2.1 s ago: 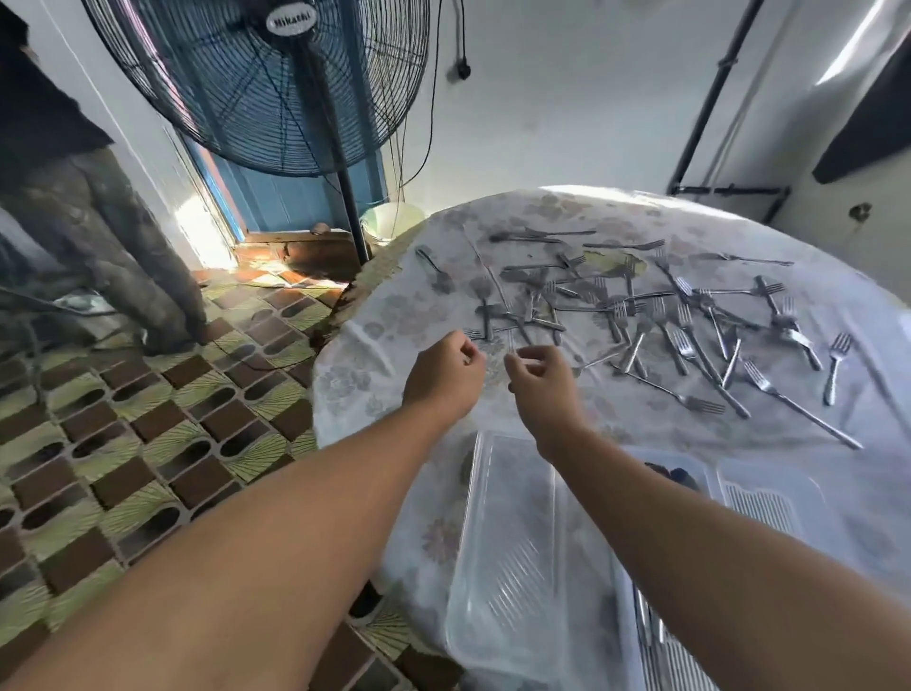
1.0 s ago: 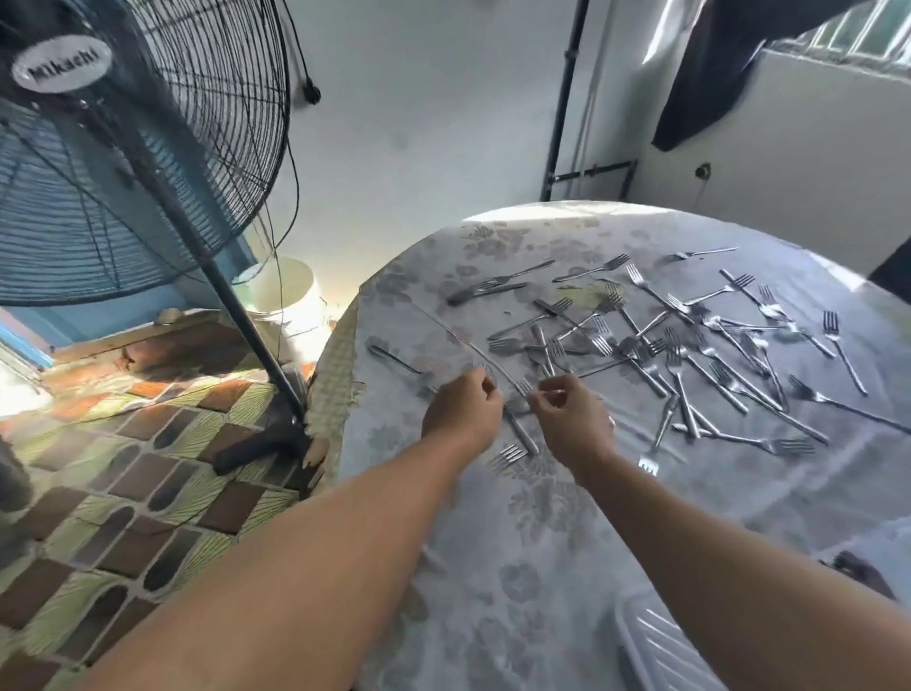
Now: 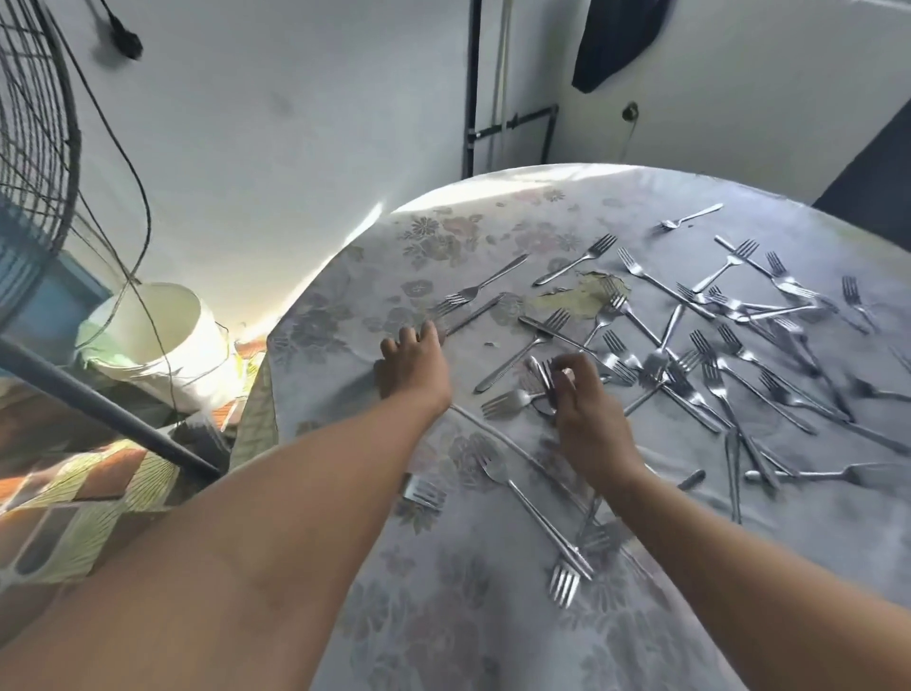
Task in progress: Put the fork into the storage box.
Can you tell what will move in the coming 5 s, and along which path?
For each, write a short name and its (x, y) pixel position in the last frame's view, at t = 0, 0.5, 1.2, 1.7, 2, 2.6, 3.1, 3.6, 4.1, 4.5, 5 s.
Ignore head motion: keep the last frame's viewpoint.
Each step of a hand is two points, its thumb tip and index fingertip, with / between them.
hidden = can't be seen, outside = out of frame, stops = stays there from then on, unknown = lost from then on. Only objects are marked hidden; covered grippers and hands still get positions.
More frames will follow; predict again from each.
steel spoon: (458, 325) (446, 339) (501, 448) (517, 464) (526, 487) (576, 471) (813, 554) outside outside outside outside
steel fork: (534, 516) (534, 516) (534, 516) (545, 527) (527, 501) (580, 463) (786, 514) outside outside outside outside
bunch of steel forks: (558, 399) (546, 396) (574, 426) (591, 435) (630, 448) (685, 434) (804, 442) outside outside outside outside
left hand: (436, 364)/(428, 332) (417, 316)/(412, 328) (532, 483)/(486, 459) (504, 488)/(500, 479) (528, 516)/(518, 504) (603, 475)/(595, 479) (858, 538)/(835, 539) outside outside outside outside
right hand: (558, 371)/(551, 370) (554, 399)/(556, 397) (580, 458)/(595, 458) (604, 465)/(620, 488) (647, 482)/(657, 512) (724, 470)/(708, 489) (896, 488)/(870, 510) outside outside outside outside

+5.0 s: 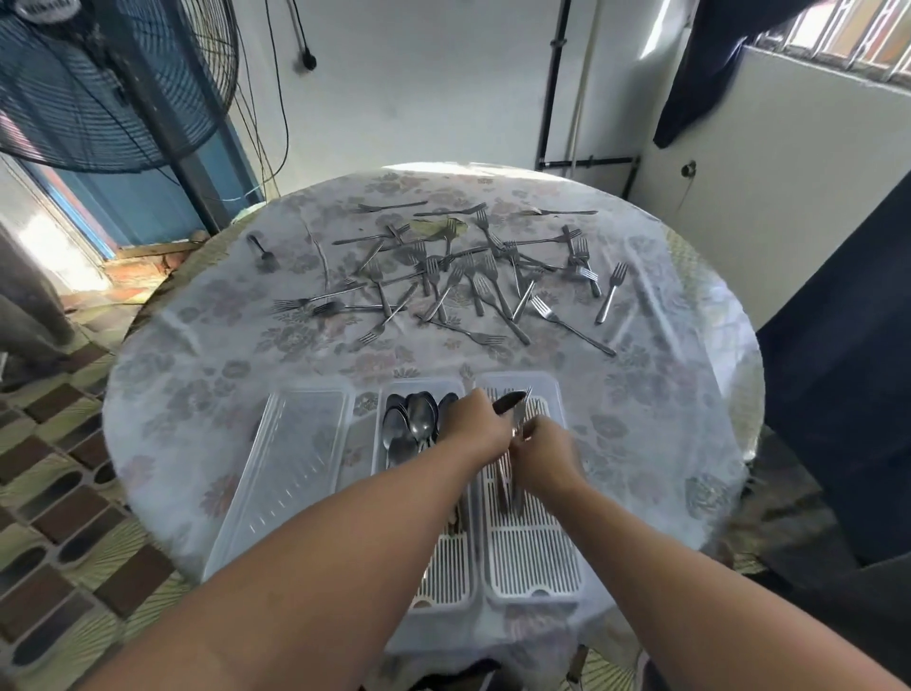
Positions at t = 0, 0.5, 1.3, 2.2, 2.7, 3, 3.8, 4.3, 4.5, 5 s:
steel spoon: (500, 409) (455, 384) (408, 499) (409, 506) (409, 506) hidden hidden hidden hidden hidden
bunch of steel forks: (520, 463) (511, 451) (511, 458) (514, 433) stops
small bunch of steel forks: (330, 308) (330, 308) (330, 308) (330, 308) (330, 308) (330, 308) (317, 306) (308, 284) (318, 292) (334, 302)
bunch of steel forks: hidden hidden (388, 315) (388, 315) (388, 315) (388, 315) (375, 312) (388, 301) (389, 310) (432, 308)
left hand: (508, 413)/(492, 414) (461, 378)/(473, 400) (444, 432)/(433, 415) (418, 362)/(414, 370) (364, 326)/(365, 333) (334, 321)/(338, 321) (338, 306)/(326, 305) (309, 290)/(309, 287) (317, 298)/(314, 296) (335, 317)/(324, 316)
right hand: (522, 442)/(523, 447) (502, 416)/(537, 398) (512, 436)/(506, 430) (468, 375)/(470, 360) (394, 334)/(399, 325) (396, 340)/(388, 317) (367, 311)/(374, 313) (375, 300)/(390, 304) (383, 309)/(392, 314) (413, 326)/(430, 319)

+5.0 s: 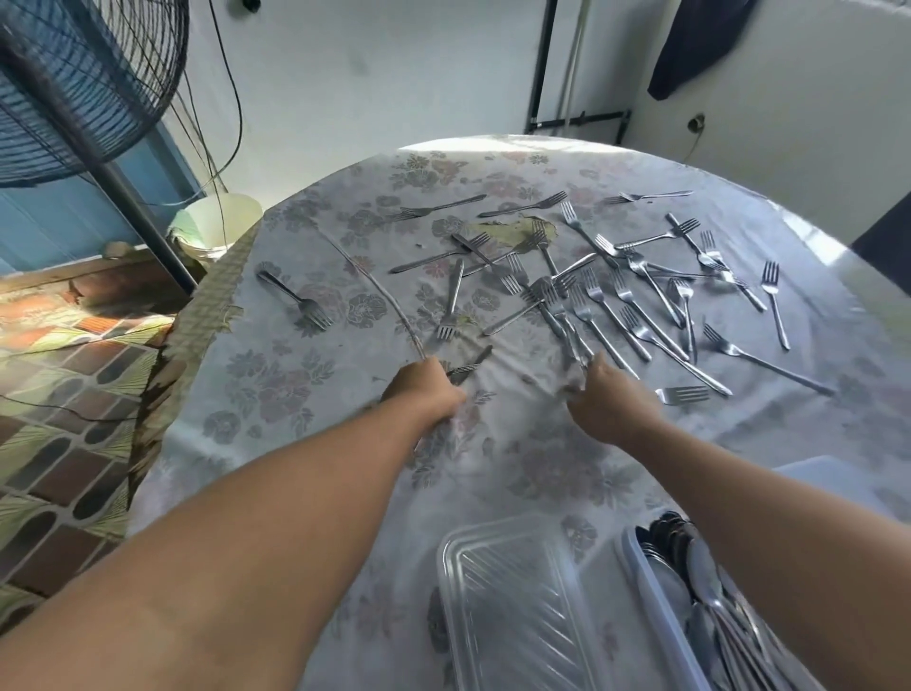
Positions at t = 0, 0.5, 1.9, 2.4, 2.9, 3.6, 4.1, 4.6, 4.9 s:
small bunch of steel forks: (455, 375) (493, 371) (799, 467) (806, 504) (803, 524) (815, 504) (812, 512) (841, 597) (852, 620)
bunch of steel forks: (584, 359) (580, 402) (827, 551) (843, 599) (805, 596) (794, 588) (813, 584) stops
left hand: (456, 394)/(442, 396) (499, 365)/(493, 370) (824, 493)/(801, 501) (826, 534)/(800, 540) (812, 556)/(796, 558) (819, 528)/(839, 546) (819, 501)/(810, 499) (876, 575)/(802, 519) (862, 558)/(795, 486)
right hand: (577, 394)/(595, 379) (582, 405)/(583, 397) (895, 607)/(894, 613) outside/(899, 654) outside/(869, 575) (848, 529)/(822, 546) outside (910, 554)/outside (835, 543)/(844, 481)

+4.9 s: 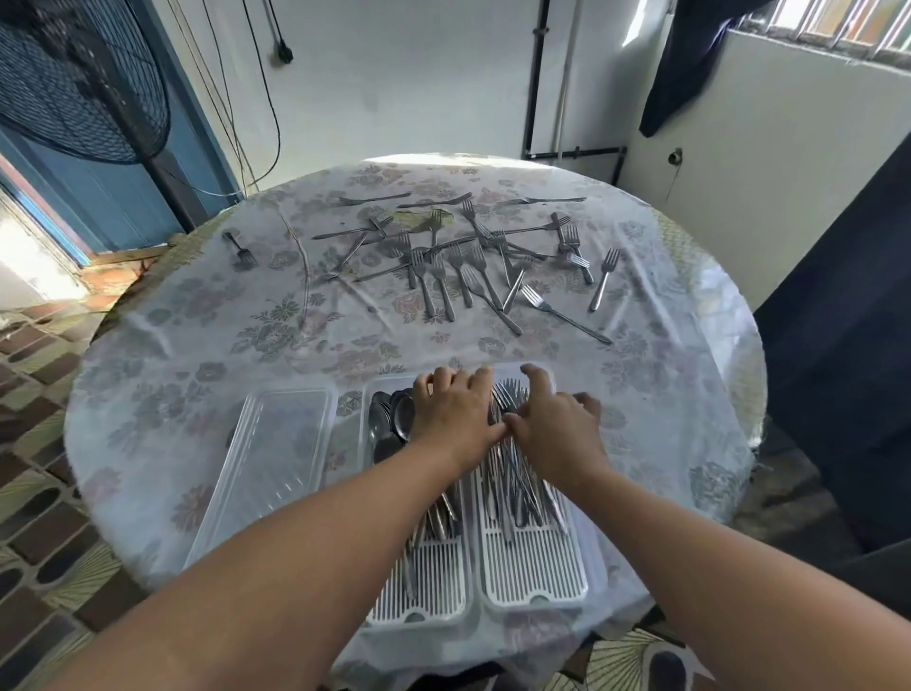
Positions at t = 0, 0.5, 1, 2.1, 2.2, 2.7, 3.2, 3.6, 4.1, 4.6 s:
bunch of steel forks: (564, 315) (564, 315) (564, 315) (564, 315) (564, 315) (564, 315) (568, 314) (558, 325) (596, 288) (589, 294)
left hand: (514, 416)/(489, 369) (514, 459)/(489, 408) (483, 417)/(488, 418) (524, 456)/(502, 432) (530, 443)/(504, 425) (496, 324)/(496, 332) (550, 322)/(536, 316) (517, 335)/(510, 334) (487, 328)/(491, 323) (489, 320)/(490, 318)
right hand: (508, 412)/(525, 370) (518, 424)/(527, 402) (491, 440)/(506, 428) (515, 417)/(525, 417) (517, 417)/(521, 416) (533, 333)/(537, 318) (578, 320)/(579, 309) (577, 328)/(571, 329) (598, 289)/(610, 291) (588, 297)/(599, 306)

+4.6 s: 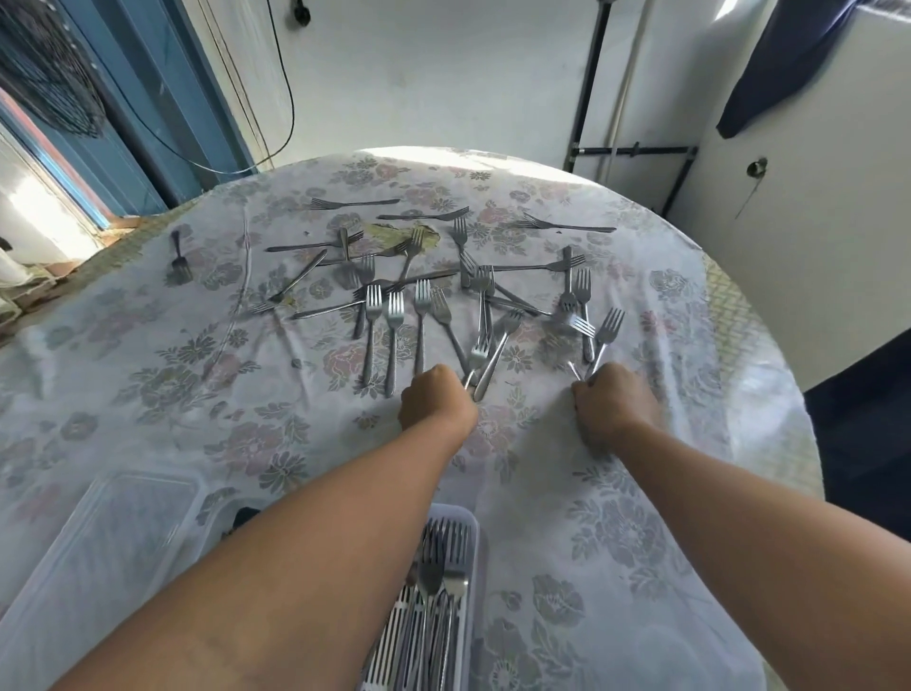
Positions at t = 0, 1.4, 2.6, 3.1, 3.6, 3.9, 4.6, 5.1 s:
small bunch of steel forks: (471, 373) (452, 330) (489, 330) (466, 355) (405, 521) (356, 572) (338, 584) (353, 604)
bunch of steel forks: (587, 373) (577, 362) (563, 381) (518, 390) (466, 520) (442, 579) outside (401, 637)
left hand: (438, 400)/(443, 395) (448, 342)/(442, 339) (489, 344)/(473, 345) (469, 374)/(465, 376) (393, 544)/(395, 555) (347, 574)/(350, 609) (348, 584)/(334, 574) (353, 594)/(343, 615)
right hand: (580, 383)/(594, 396) (583, 377)/(581, 377) (562, 391)/(556, 394) (495, 371)/(490, 387) (427, 493)/(435, 519) (397, 560)/(408, 587) (396, 671)/(389, 686) (407, 624)/(382, 644)

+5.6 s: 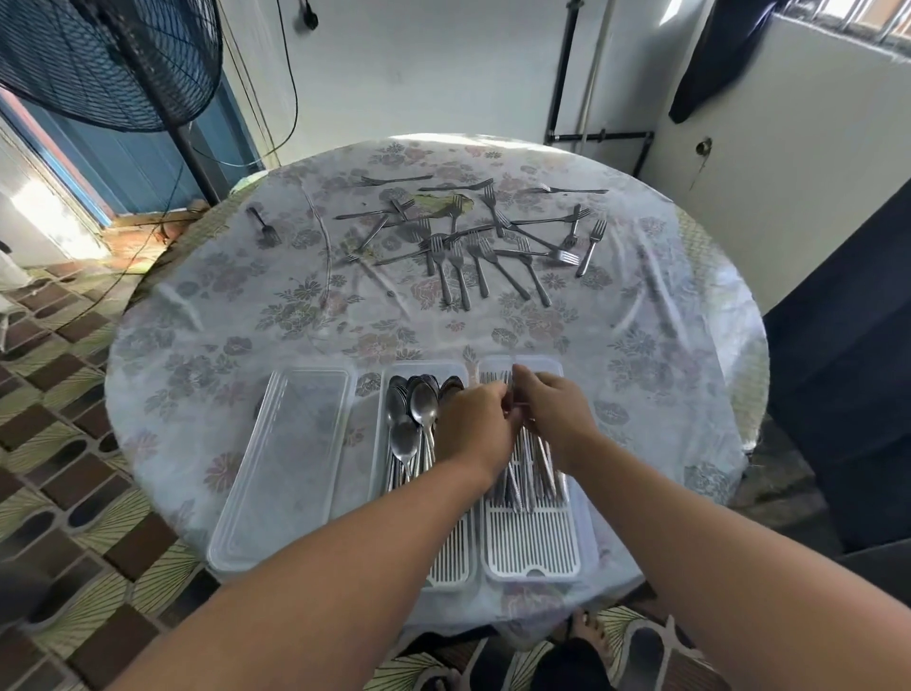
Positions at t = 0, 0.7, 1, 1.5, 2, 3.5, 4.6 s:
pair of steel forks: (461, 275) (461, 275) (461, 275) (461, 275) (461, 275) (481, 259) (445, 270)
pair of steel forks: (534, 272) (534, 272) (534, 272) (534, 272) (534, 272) (533, 266) (479, 271)
left hand: (521, 407)/(510, 414) (517, 452)/(508, 415) (514, 428)/(499, 407) (501, 423)/(510, 391) (527, 366)/(516, 350) (485, 273)/(487, 270) (453, 293)/(450, 292)
right hand: (515, 368)/(507, 392) (520, 393)/(532, 372) (519, 402)/(526, 393) (516, 416)/(520, 393) (535, 375)/(537, 353) (549, 280)/(546, 266) (479, 277)/(491, 289)

